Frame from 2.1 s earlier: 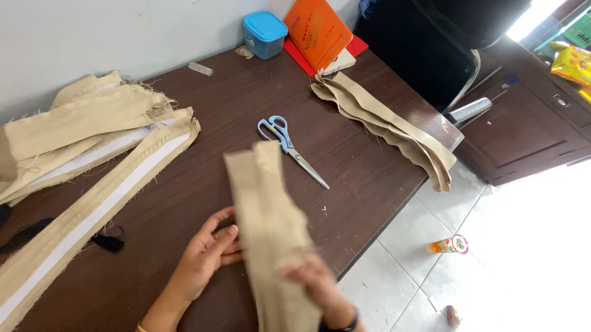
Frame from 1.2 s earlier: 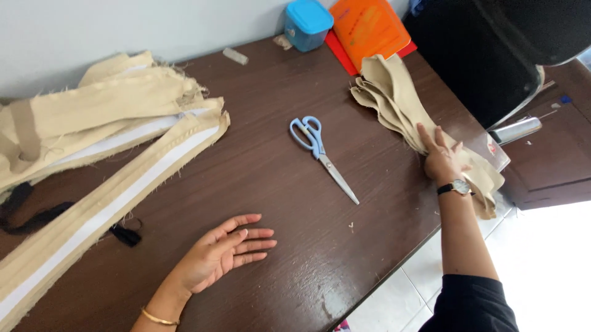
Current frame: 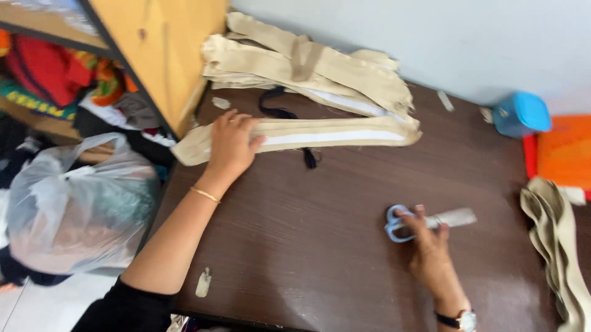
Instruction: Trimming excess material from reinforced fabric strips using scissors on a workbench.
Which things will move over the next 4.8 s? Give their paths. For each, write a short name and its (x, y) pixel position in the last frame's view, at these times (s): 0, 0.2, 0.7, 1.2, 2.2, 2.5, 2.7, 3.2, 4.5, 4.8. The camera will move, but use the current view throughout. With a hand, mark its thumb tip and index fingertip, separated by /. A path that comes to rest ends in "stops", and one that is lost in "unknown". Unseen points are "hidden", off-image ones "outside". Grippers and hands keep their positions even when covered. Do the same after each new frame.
blue-handled scissors: (428, 222) (414, 220) (415, 237) (407, 231) (410, 250) (399, 269) (388, 295) (426, 325) (353, 308) (361, 312)
beige fabric strip with white interfacing: (295, 136) (297, 139) (303, 165) (300, 181) (350, 234) (350, 233) (343, 227) (374, 257) (265, 176) (262, 178)
left hand: (263, 136)/(260, 121) (269, 135)/(261, 126) (269, 176)/(254, 151) (267, 182)/(267, 165) (323, 251)/(318, 249) (327, 259)/(314, 251) (327, 262)/(309, 219) (331, 297)/(341, 283) (331, 224)/(349, 190) (326, 223)/(353, 201)
right hand: (425, 257)/(400, 216) (405, 279)/(391, 252) (421, 276)/(426, 266) (410, 273)/(415, 268) (407, 292)/(414, 294) (402, 310)/(396, 299) outside/(386, 327) outside (338, 329)/outside outside

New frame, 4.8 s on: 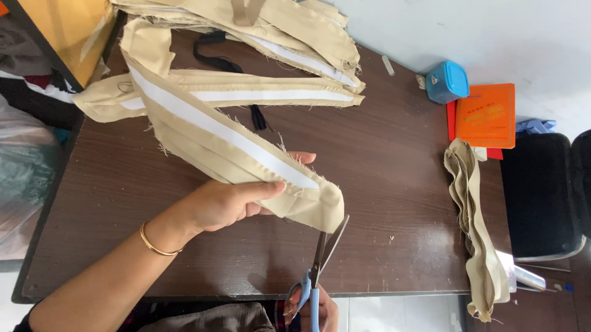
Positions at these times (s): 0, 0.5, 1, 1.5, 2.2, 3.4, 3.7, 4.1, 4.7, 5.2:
beige fabric strip with white interfacing: (205, 131) (214, 133) (215, 134) (213, 133) (214, 132) (212, 134) (215, 135) (214, 136) (218, 139) (219, 139)
left hand: (284, 183)/(311, 159) (290, 192)/(318, 169) (290, 192)/(320, 167) (289, 191)/(320, 166) (288, 190)/(320, 165) (283, 188)/(315, 161) (289, 195)/(321, 172) (288, 194)/(318, 169) (293, 205)/(324, 184) (294, 208)/(324, 186)
right hand: (296, 307)/(291, 301) (280, 323)/(290, 309) (278, 322)/(289, 309) (280, 319)/(290, 308) (280, 318)/(289, 307) (271, 314)/(285, 315) (285, 331)/(288, 314) (287, 325)/(288, 314) (298, 296)/(292, 303) (290, 316)/(296, 306)

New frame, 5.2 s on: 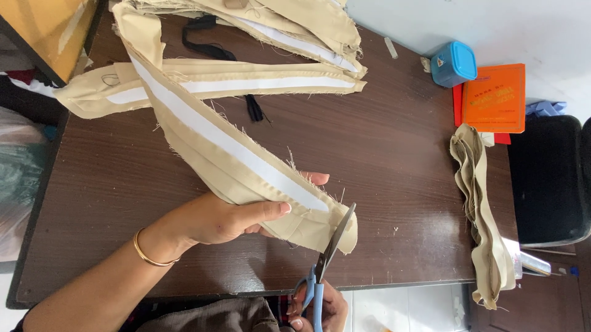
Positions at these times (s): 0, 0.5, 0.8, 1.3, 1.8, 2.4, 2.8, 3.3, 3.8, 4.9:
blue-handled scissors: (320, 267) (318, 267) (316, 268) (322, 271) (319, 272) (316, 275) stops
beige fabric strip with white interfacing: (208, 135) (205, 136) (207, 135) (211, 137) (212, 136) (214, 135) stops
left hand: (291, 207)/(323, 182) (284, 205)/(320, 180) (286, 208)/(322, 189) (289, 216)/(325, 193) (290, 214)/(328, 192) (291, 212)/(329, 189) (296, 218)/(331, 194) (294, 220)/(330, 196) (283, 218)/(323, 194) (286, 224)/(323, 200)
right hand: (291, 315)/(298, 303) (283, 305)/(294, 309) (279, 311)/(291, 313) (292, 321)/(297, 312) (286, 308)/(295, 314) (283, 311)/(293, 319) (307, 306)/(293, 311) (287, 317)/(291, 319) (281, 321)/(293, 321) (294, 307)/(295, 315)

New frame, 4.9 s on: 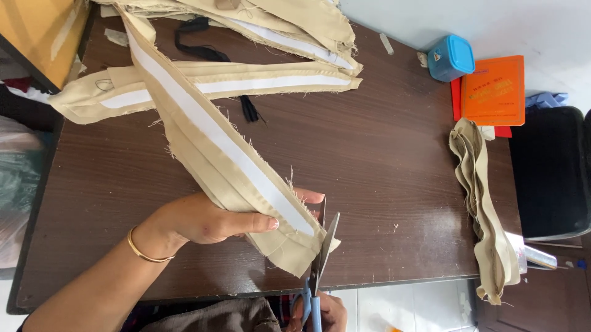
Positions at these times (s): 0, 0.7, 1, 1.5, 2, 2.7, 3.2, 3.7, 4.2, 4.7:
blue-handled scissors: (315, 278) (314, 279) (314, 280) (315, 282) (317, 283) (319, 284) (315, 297) (306, 293) (304, 288) (305, 287)
left hand: (278, 224)/(316, 199) (276, 222)/(314, 173) (273, 222)/(312, 175) (266, 225)/(308, 180) (268, 225)/(310, 187) (267, 228)/(308, 185) (255, 227)/(300, 189) (252, 233)/(299, 199) stops
right hand: (292, 307)/(294, 315) (287, 324)/(300, 322) (288, 324)/(300, 322) (292, 325)/(307, 326) (296, 326)/(314, 327) (299, 329)/(319, 330) (323, 327)/outside outside/(311, 330) outside/(311, 327) outside/(313, 325)

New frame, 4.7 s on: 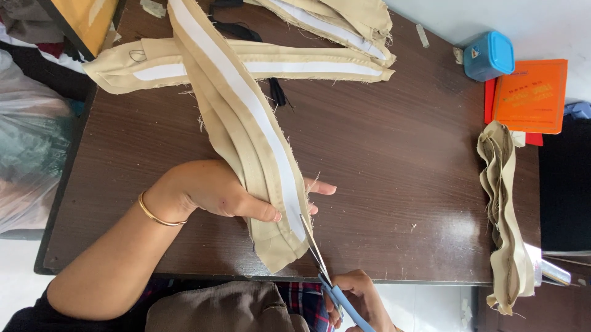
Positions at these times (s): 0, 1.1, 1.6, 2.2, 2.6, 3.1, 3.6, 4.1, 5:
left hand: (282, 219)/(329, 189) (281, 220)/(327, 190) (278, 221)/(327, 192) (279, 221)/(327, 192) (277, 222)/(326, 190) (279, 223)/(326, 192) (278, 223)/(326, 199) (280, 224)/(327, 192) (280, 224)/(325, 202)
right hand: (342, 331)/(330, 314) (340, 327)/(329, 316) (324, 324)/(331, 317) (329, 327)/(330, 317) (325, 325)/(334, 317) (327, 329)/(334, 318) (334, 329)/(329, 315) (326, 325)/(327, 315) (338, 329)/(325, 315)

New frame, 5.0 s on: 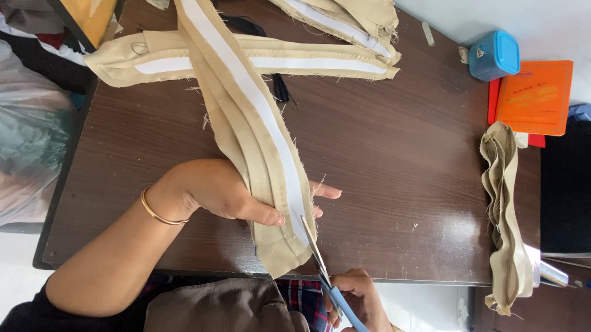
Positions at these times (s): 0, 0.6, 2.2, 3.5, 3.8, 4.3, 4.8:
blue-handled scissors: (325, 277) (325, 280) (346, 285) (316, 230) (319, 238) (319, 242) (314, 242)
beige fabric strip with white interfacing: (248, 105) (254, 105) (288, 204) (288, 202) (292, 209) (290, 206) (286, 209)
left hand: (283, 223)/(329, 201) (286, 224)/(334, 192) (288, 108)/(292, 101) (289, 119)/(316, 107) (292, 126)/(329, 125) (291, 127)/(322, 122) (291, 129)/(320, 124)
right hand: (341, 329)/(326, 314) (320, 312)/(326, 316) (333, 311)/(330, 300) (306, 284)/(316, 240) (311, 287)/(316, 258) (320, 255)/(318, 256) (305, 272)/(313, 268)

